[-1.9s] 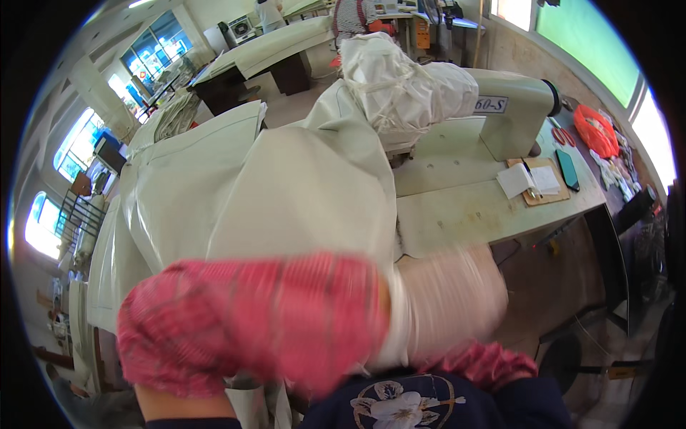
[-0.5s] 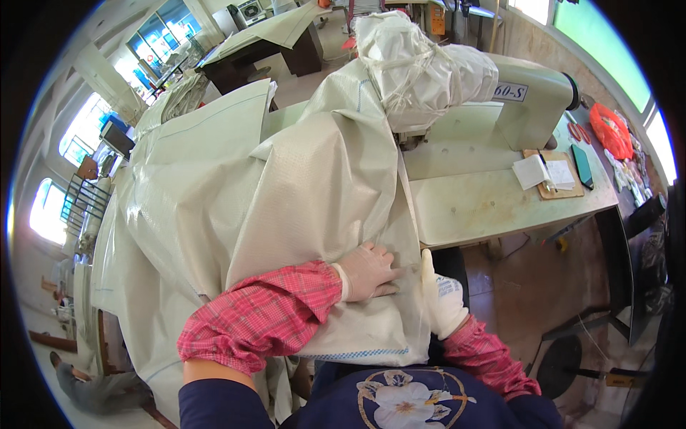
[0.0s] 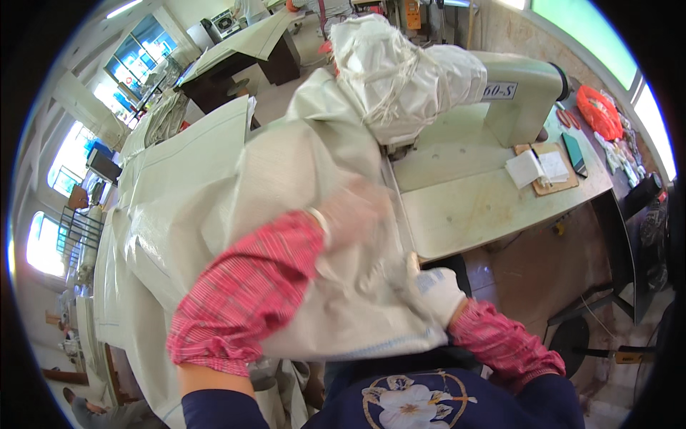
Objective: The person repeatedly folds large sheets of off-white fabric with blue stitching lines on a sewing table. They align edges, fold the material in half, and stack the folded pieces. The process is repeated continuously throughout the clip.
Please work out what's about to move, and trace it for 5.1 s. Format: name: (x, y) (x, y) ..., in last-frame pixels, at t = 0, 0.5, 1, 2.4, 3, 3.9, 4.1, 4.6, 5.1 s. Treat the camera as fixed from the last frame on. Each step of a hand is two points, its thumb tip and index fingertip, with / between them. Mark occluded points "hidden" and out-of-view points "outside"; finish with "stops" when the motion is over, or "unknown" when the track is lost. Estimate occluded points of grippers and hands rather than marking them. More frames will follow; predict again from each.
off-white woven sack with blue stripes: (295, 204) (290, 225) (299, 221) (268, 167) (296, 196) (287, 183) (287, 192) stops
left hand: (374, 221)/(384, 210) (357, 409)/(365, 397) (368, 277)/(393, 255) (327, 194)/(319, 188) (401, 357)/(399, 350) (368, 225)/(352, 207) (364, 233)/(348, 207) (372, 224)/(370, 202) (366, 220)/(364, 205)
right hand: (412, 285)/(419, 257) (365, 203)/(363, 191) (399, 345)/(399, 339) (389, 186)/(393, 166) (395, 262)/(388, 239) (404, 285)/(398, 267) (404, 286)/(398, 268) (383, 215)/(386, 212) (397, 195)/(397, 193)

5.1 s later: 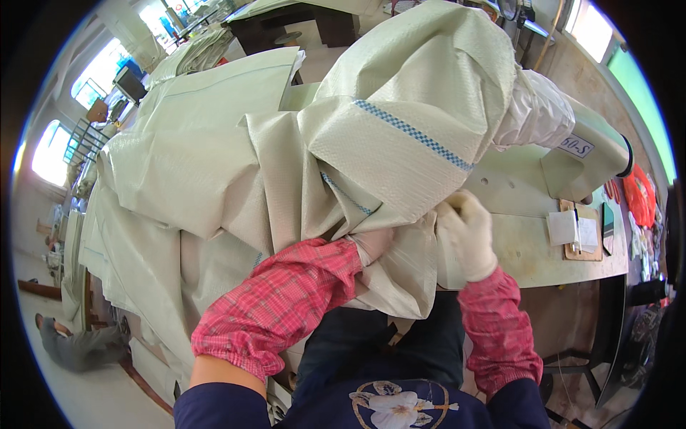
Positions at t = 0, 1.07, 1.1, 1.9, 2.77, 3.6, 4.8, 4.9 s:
off-white woven sack with blue stripes: (322, 177) (320, 176) (321, 173) (302, 109) (78, 355) hidden hidden hidden
off-white woven sack with blue stripes: (214, 102) (214, 102) (214, 102) (214, 102) (165, 182) (239, 167) (229, 175) (226, 167)
left hand: (390, 220)/(392, 203) (406, 229)/(415, 219) (408, 230)/(416, 220) (328, 174)/(324, 170) (245, 216)/(225, 208) (232, 187)/(223, 187) (397, 126)/(393, 112) (398, 124)/(394, 111)
right hand: (436, 211)/(436, 208) (437, 234)/(432, 207) (437, 235)/(432, 208) (428, 193)/(426, 178) (438, 239)/(439, 220) (360, 256)/(365, 219) (401, 217)/(406, 213) (409, 189)/(410, 194)

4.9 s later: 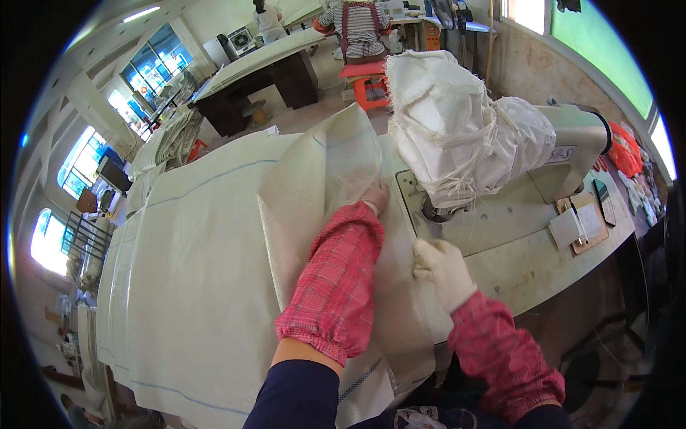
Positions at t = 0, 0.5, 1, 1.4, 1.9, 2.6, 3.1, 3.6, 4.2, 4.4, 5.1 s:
off-white woven sack with blue stripes: (236, 273) (243, 279) (257, 273) (291, 279) (301, 264) hidden (392, 397) (326, 364) (329, 334) (305, 284) outside
left hand: (385, 181)/(379, 168) (392, 189)/(385, 192) (386, 193)/(390, 191) (416, 200)/(410, 189) (327, 253)/(318, 253) outside outside/(349, 425) (419, 362)/(433, 330) (424, 327)/(447, 310) (319, 267)/(316, 256) (522, 392)/(528, 354)
right hand: (417, 251)/(418, 252) (407, 320)/(413, 301) (420, 339)/(423, 303) (445, 354)/(451, 319) (431, 248)/(432, 230) (460, 422)/(478, 391) outside (479, 358)/(478, 341) (451, 377)/(460, 343) (446, 313)/(450, 285) (407, 407)/(387, 394)

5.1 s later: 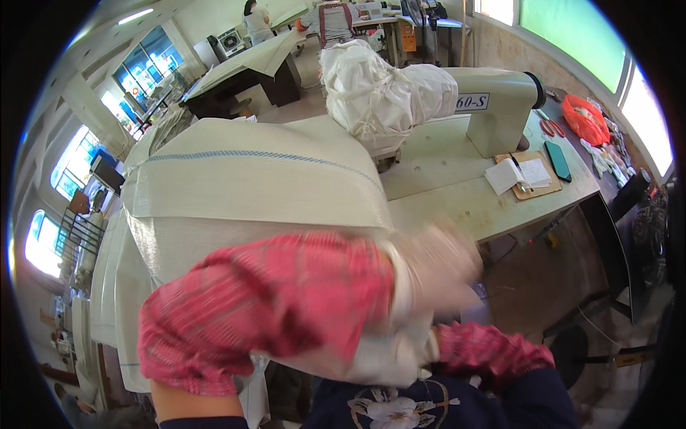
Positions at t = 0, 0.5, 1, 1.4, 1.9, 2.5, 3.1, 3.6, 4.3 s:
off-white woven sack with blue stripes: (257, 209) (263, 253) (260, 245) (255, 252) (257, 247) (228, 219) (275, 238) (270, 238) (276, 223)
left hand: (452, 305)/(453, 267) (381, 289)/(384, 256) (397, 277)/(388, 249) (379, 290)/(388, 259) (380, 304)/(394, 288) (311, 286)/(301, 283) (351, 282)/(372, 259) (355, 283)/(371, 257) (341, 248)/(353, 228)
right hand: (353, 341)/(335, 329) (426, 296)/(427, 283) (404, 291)/(400, 290) (406, 307)/(400, 306) (405, 312)/(411, 282) (364, 202)/(369, 196) (389, 363)/(377, 356) (374, 285)/(371, 289) (395, 302)/(406, 271)

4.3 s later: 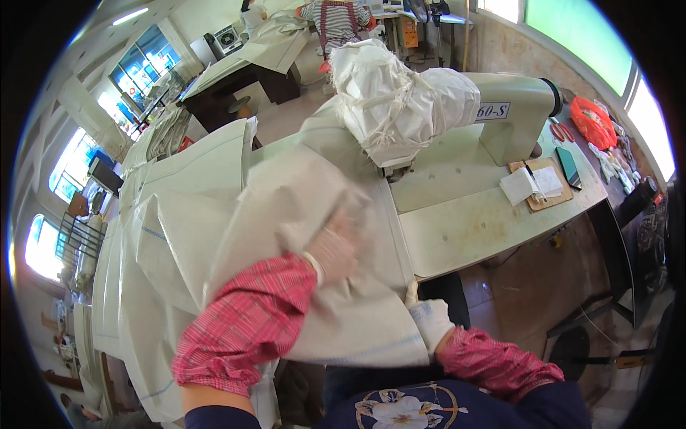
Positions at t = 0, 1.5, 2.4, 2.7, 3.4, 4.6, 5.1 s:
off-white woven sack with blue stripes: (284, 236) (286, 259) (261, 196) (258, 195) (278, 200) (263, 219) (258, 186)
left hand: (354, 262)/(365, 240) (389, 305)/(394, 281) (292, 207)/(297, 189) (314, 286)/(317, 278) (312, 252)/(304, 235) (388, 243)/(391, 231) (310, 231)/(309, 210)
right hand: (408, 315)/(419, 283) (400, 309)/(401, 304) (383, 205)/(390, 187) (399, 242)/(390, 224) (394, 302)/(391, 290) (405, 278)/(394, 253) (397, 247)/(389, 231)

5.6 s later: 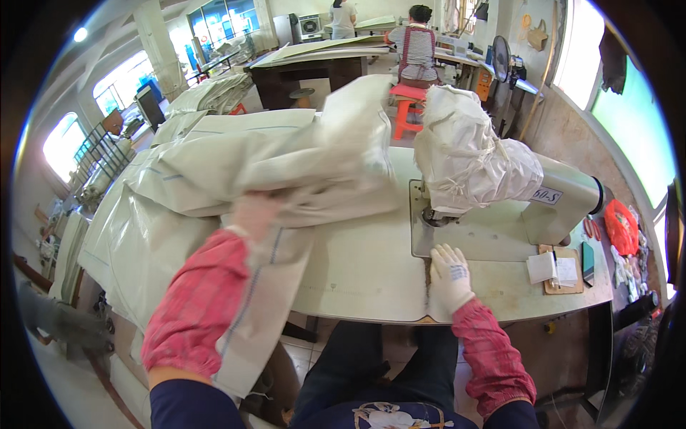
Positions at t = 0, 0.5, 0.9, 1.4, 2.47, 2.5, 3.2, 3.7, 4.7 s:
off-white woven sack with blue stripes: (263, 177) (78, 322) (78, 322) hidden hidden hidden hidden hidden hidden
off-white woven sack with blue stripes: (214, 129) (214, 129) (207, 203) (275, 218) (278, 213) (277, 214) (257, 202) (252, 211) (273, 194)
left hand: (269, 205)/(278, 195) (252, 298)/(243, 297) (251, 226)/(250, 228) (322, 241)/(322, 240) (365, 231)/(361, 233) (355, 226)/(354, 229) (386, 185)/(385, 175) (394, 177)/(391, 162) (392, 182)/(390, 182)
right hand: (435, 268)/(435, 252) (432, 281)/(434, 264) (431, 295)/(431, 279) (368, 290)/(371, 262) (383, 294)/(385, 269) (389, 291)/(393, 266) (332, 303)/(323, 277) (347, 320)/(340, 302) (378, 315)/(389, 285)

